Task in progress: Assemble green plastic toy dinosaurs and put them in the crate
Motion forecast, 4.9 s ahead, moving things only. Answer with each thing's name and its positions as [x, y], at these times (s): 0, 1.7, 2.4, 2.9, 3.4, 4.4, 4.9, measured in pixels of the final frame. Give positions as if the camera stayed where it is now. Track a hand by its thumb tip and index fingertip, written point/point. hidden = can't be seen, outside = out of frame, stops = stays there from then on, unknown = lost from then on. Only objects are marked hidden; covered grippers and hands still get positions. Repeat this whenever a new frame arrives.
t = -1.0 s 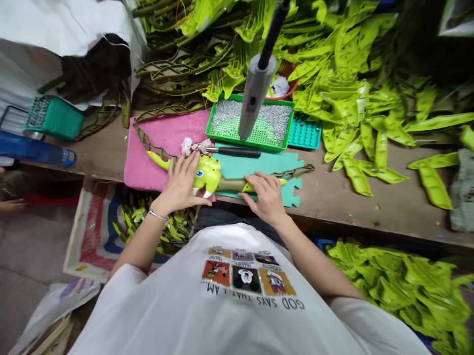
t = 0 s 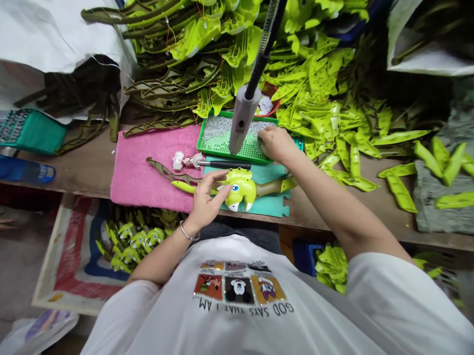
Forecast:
left hand: [231, 187]/[229, 173] [223, 186]/[226, 178] [219, 192]/[227, 185] [232, 189]/[232, 180] [217, 186]/[233, 180] [207, 203]/[218, 196] [201, 201]/[211, 191]
right hand: [265, 143]/[258, 142] [306, 183]/[323, 169] [248, 182]/[252, 173] unknown

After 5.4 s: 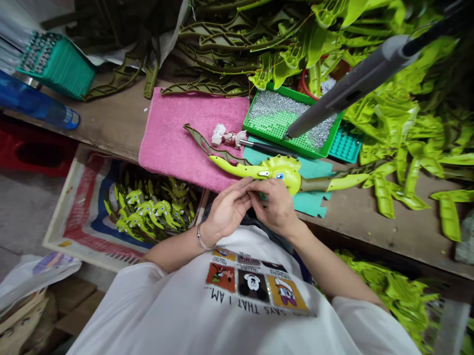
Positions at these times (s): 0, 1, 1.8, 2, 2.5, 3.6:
gray electric screwdriver: [350, 87] [350, 87] [350, 87] [350, 87] [350, 87] [337, 93]
left hand: [244, 187]/[250, 178] [215, 159]/[209, 154] [212, 157]/[209, 153] [216, 156]/[214, 153] [216, 158]/[220, 152] [209, 158]/[203, 146]
right hand: [253, 192]/[248, 190] [244, 170]/[246, 163] [248, 168]/[248, 167] [246, 168]/[247, 166] [244, 168]/[242, 165] [304, 138]/[313, 133]

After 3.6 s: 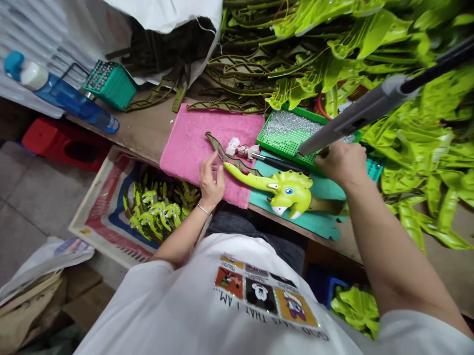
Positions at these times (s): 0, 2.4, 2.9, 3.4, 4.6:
green dinosaur toy bow: [290, 193] [262, 186] [274, 195] [273, 196] [284, 195]
gray electric screwdriver: [354, 115] [236, 138] [295, 161] [294, 164] [326, 175]
left hand: [222, 166]/[219, 154] [259, 176]/[242, 171] [255, 174]/[240, 169] [255, 174]/[240, 168] [258, 174]/[238, 162]
right hand: [320, 156]/[330, 152] [213, 160]/[222, 156] [267, 160]/[274, 151] [257, 171]/[268, 164] [278, 183]/[284, 173]

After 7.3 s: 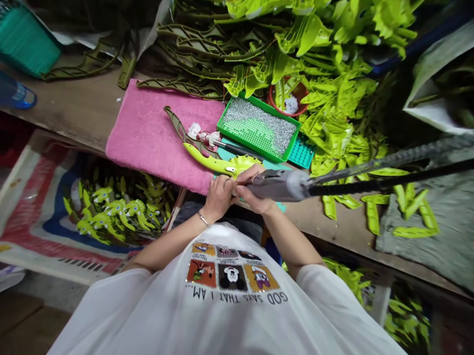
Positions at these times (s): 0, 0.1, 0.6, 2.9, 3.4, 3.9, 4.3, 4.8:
green dinosaur toy bow: [240, 168] [244, 172] [248, 173] [231, 165] [211, 159] [208, 163] stops
gray electric screwdriver: [306, 183] [311, 183] [390, 151] [305, 169] [323, 112] [317, 107] stops
left hand: [237, 189]/[234, 182] [238, 190]/[234, 182] [240, 192]/[249, 158] [235, 183]/[235, 148] [229, 187]/[223, 146] [247, 187]/[241, 161] [245, 184]/[240, 163] [245, 183]/[240, 163]

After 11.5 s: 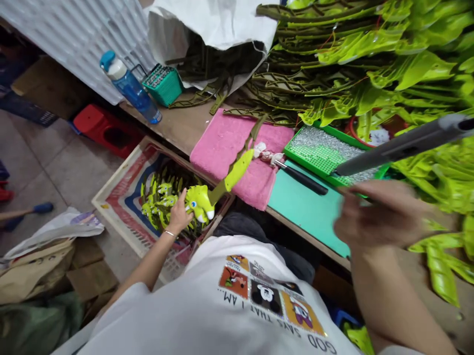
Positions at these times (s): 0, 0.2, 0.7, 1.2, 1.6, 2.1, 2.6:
green dinosaur toy bow: [200, 202] [217, 197] [222, 196] [221, 195] [213, 199] [211, 201] [209, 195]
hammer with cloth-wrapped head: [289, 171] [284, 166] [279, 168] [257, 186] [270, 176] [269, 150] [276, 159]
left hand: [193, 207]/[185, 188] [211, 208]/[202, 188] [212, 208]/[210, 188] [210, 208]/[212, 185] [203, 211]/[205, 189] [198, 214]/[200, 191] [204, 209]/[196, 190]
right hand: [335, 182]/[338, 169] [282, 169]/[279, 163] [272, 176]/[269, 157] [250, 188]/[241, 172] [267, 181]/[262, 162] [268, 159]/[266, 142] [273, 158]/[271, 143]

